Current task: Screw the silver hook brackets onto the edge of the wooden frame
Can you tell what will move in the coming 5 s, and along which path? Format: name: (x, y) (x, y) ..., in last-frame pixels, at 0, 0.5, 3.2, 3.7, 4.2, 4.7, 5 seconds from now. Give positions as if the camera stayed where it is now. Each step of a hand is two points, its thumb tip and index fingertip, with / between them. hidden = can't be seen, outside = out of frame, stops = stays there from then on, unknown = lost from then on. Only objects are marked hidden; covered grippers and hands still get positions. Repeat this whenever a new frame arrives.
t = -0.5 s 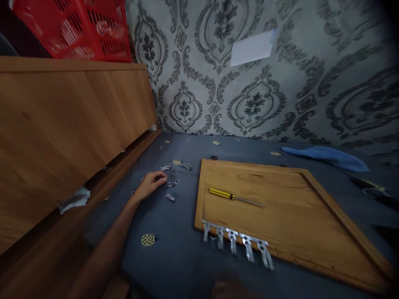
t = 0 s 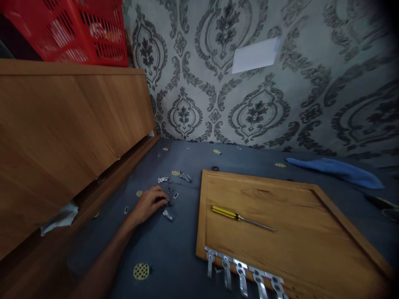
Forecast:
silver hook bracket: (185, 177) (185, 177) hidden (209, 260) outside outside outside
left hand: (168, 200)/(169, 203) (183, 213)/(192, 214) (174, 192)/(175, 193) (179, 207)/(174, 216) (181, 216)/(183, 217) (192, 234)/(184, 231) (191, 238)/(187, 235)

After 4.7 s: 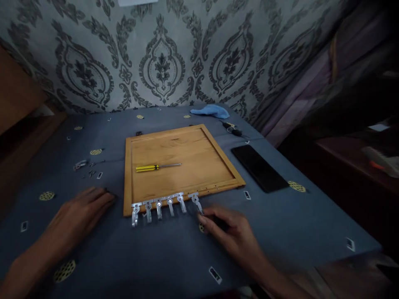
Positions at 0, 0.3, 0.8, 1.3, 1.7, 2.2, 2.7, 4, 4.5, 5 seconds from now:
silver hook bracket: (197, 202) (194, 200) (193, 200) (192, 201) (195, 199) (104, 219) (101, 211) stops
silver hook bracket: hidden hidden (114, 194) (112, 200) (113, 200) (53, 212) (113, 256) (194, 201) stops
left hand: (110, 202)/(114, 202) (114, 205)/(117, 204) (114, 212)/(119, 203) (110, 215)/(119, 207) (112, 213)/(120, 207) (58, 222)/(67, 218) (106, 258)/(112, 256) (189, 215)/(191, 183) stops
right hand: (198, 215)/(199, 224) (195, 209)/(196, 219) (195, 207)/(198, 221) (194, 207)/(195, 219) (196, 207)/(197, 218) (102, 234)/(97, 240) (118, 255)/(104, 256) (195, 212)/(191, 217) (196, 209)/(193, 220) (196, 210)/(195, 221)

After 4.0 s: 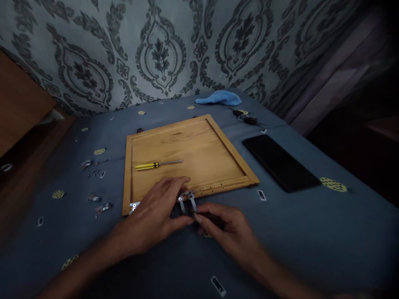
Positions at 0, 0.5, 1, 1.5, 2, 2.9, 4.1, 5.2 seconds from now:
silver hook bracket: (193, 202) (194, 200) (194, 200) (194, 200) (193, 200) (194, 202) (194, 200) (203, 198)
right hand: (193, 215)/(190, 220) (194, 211)/(192, 223) (195, 212)/(194, 224) (194, 211)/(193, 223) (193, 211)/(193, 224) (195, 211)/(197, 227) (194, 210)/(196, 226) (200, 214)/(197, 218)

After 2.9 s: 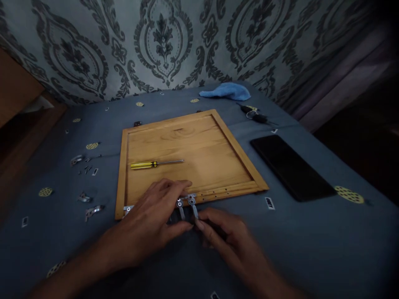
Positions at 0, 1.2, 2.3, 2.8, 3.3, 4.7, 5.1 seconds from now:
silver hook bracket: (194, 206) (194, 205) (203, 201) (118, 183) (98, 188) stops
silver hook bracket: (77, 159) (77, 159) (77, 159) (77, 159) (84, 160) (176, 224) (196, 207)
left hand: (185, 223)/(193, 188) (183, 224)/(190, 186) (186, 226)/(188, 186) (70, 171)/(74, 169) (80, 162)/(79, 156) (170, 220)/(173, 215) (175, 192)/(182, 185)
right hand: (196, 220)/(197, 237) (195, 219)/(196, 236) (201, 222)/(196, 225) (103, 196)/(114, 209) (93, 189)/(95, 196) (182, 249)/(178, 236) (194, 225)/(196, 231)

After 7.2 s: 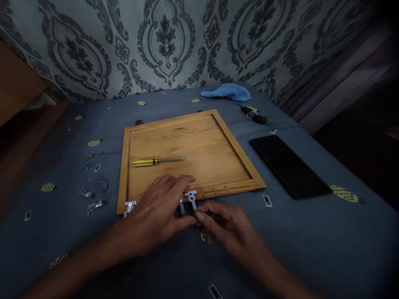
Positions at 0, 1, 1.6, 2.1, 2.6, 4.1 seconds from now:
left hand: (194, 217)/(196, 184) (192, 215)/(194, 184) (190, 213)/(193, 185) (186, 213)/(194, 185) (186, 212)/(192, 187) (184, 209)/(188, 174)
right hand: (193, 211)/(196, 227) (195, 209)/(198, 230) (202, 209)/(201, 229) (217, 215)/(200, 216) (214, 218)/(194, 204) (205, 217)/(188, 211)

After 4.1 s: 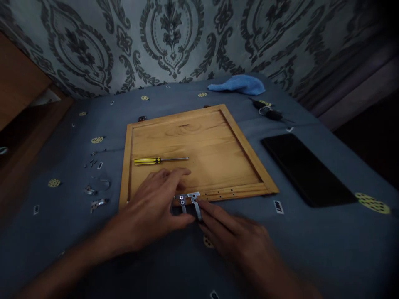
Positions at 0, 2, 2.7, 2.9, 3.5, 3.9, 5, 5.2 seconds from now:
small screw: hidden hidden (94, 143) (172, 178) (193, 194) (193, 193) hidden hidden
left hand: (186, 212)/(191, 176) (96, 154)/(93, 148) (97, 151)/(97, 150) (171, 180)/(172, 179) (194, 193)/(194, 201) (192, 193)/(192, 200) (191, 208)/(195, 187) (193, 219)/(199, 189)
right hand: (208, 222)/(190, 213) (203, 217)/(197, 204) (203, 219)/(192, 215) stops

